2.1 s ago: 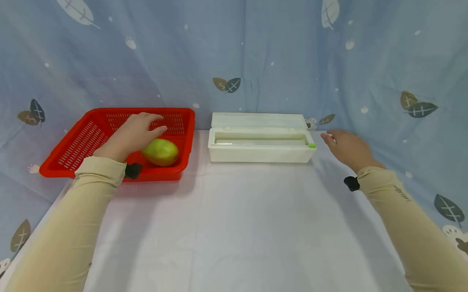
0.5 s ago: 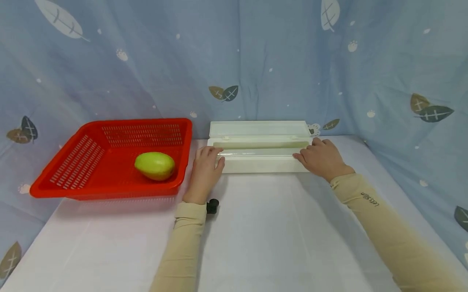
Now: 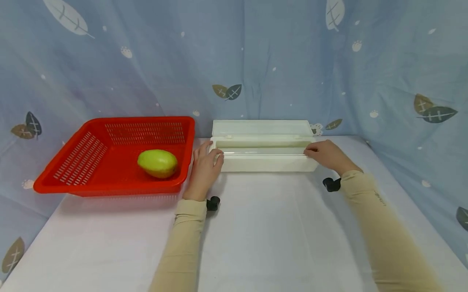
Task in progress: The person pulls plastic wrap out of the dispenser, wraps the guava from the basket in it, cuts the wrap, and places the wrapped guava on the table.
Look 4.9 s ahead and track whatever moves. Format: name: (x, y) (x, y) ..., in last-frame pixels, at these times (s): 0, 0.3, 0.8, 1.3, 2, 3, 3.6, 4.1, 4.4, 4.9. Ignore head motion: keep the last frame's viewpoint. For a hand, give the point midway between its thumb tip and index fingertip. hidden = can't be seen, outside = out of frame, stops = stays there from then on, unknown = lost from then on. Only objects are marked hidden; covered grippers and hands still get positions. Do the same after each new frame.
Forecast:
left hand: (219, 155) (221, 155) (223, 156) (222, 154) (221, 151) (220, 149) (220, 148) (221, 144) stops
right hand: (305, 155) (305, 152) (303, 151) (303, 149) (306, 144) (304, 146) (305, 144) (308, 139) (308, 137) (310, 134)

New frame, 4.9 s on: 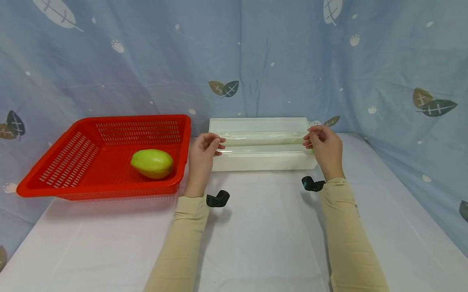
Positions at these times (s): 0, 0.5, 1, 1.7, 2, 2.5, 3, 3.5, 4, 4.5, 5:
clear plastic wrap: (263, 142) (263, 143) (264, 142) (264, 137) (265, 136) (265, 134) (266, 133) stops
left hand: (217, 138) (217, 137) (215, 137) (213, 129) (213, 128) (211, 127) (209, 125) (209, 123) (208, 122) (206, 121) (205, 119)
right hand: (310, 131) (307, 136) (310, 131) (320, 120) (321, 119) (321, 119) (324, 118) (328, 115) (329, 114) (332, 112) (333, 111)

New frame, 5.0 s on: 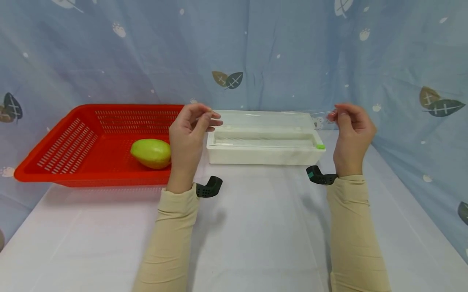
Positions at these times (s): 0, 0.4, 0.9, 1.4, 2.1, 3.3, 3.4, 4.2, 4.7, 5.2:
right hand: (340, 107) (341, 107) (345, 106) (345, 105) (345, 103) (344, 102) (345, 102) (352, 99) (356, 100) (362, 99)

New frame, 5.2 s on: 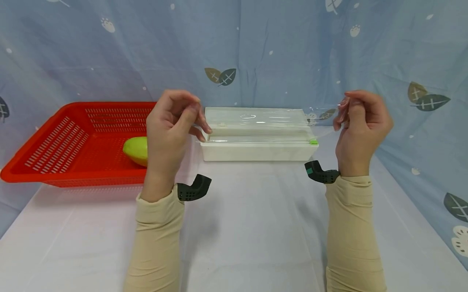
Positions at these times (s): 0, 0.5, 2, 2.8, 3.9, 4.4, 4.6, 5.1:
left hand: (195, 102) (192, 100) (186, 96) (180, 96) (176, 95) (175, 95) (175, 95) (169, 93)
right hand: (353, 95) (361, 95) (363, 94) (374, 92) (382, 98) (389, 100) (388, 101) (397, 103)

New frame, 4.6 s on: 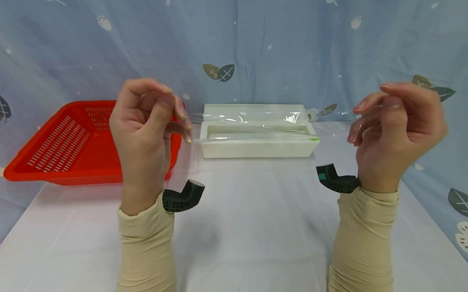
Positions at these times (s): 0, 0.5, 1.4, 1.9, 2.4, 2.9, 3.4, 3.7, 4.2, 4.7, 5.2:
clear plastic wrap: (269, 121) (269, 122) (268, 125) (270, 128) (272, 142) (272, 173) (263, 198) (262, 200) (264, 203) (262, 203) (260, 204)
left hand: (166, 94) (160, 92) (150, 95) (145, 94) (156, 111) unknown
right hand: (386, 96) (395, 98) (405, 107) (412, 110) (415, 121) (389, 183) (333, 242) (325, 251) (329, 244) (318, 255) (316, 256)

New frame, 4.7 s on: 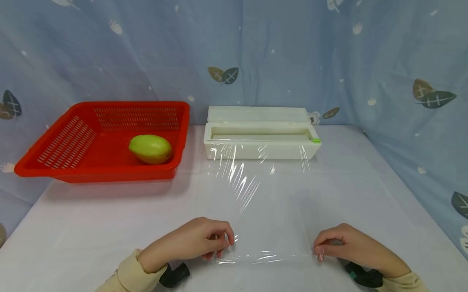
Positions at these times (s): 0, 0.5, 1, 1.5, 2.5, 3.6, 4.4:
left hand: (226, 249) (222, 259) (212, 270) (213, 259) (232, 215) (214, 151) (155, 118)
right hand: (320, 255) (319, 256) (320, 258) (320, 265) stops

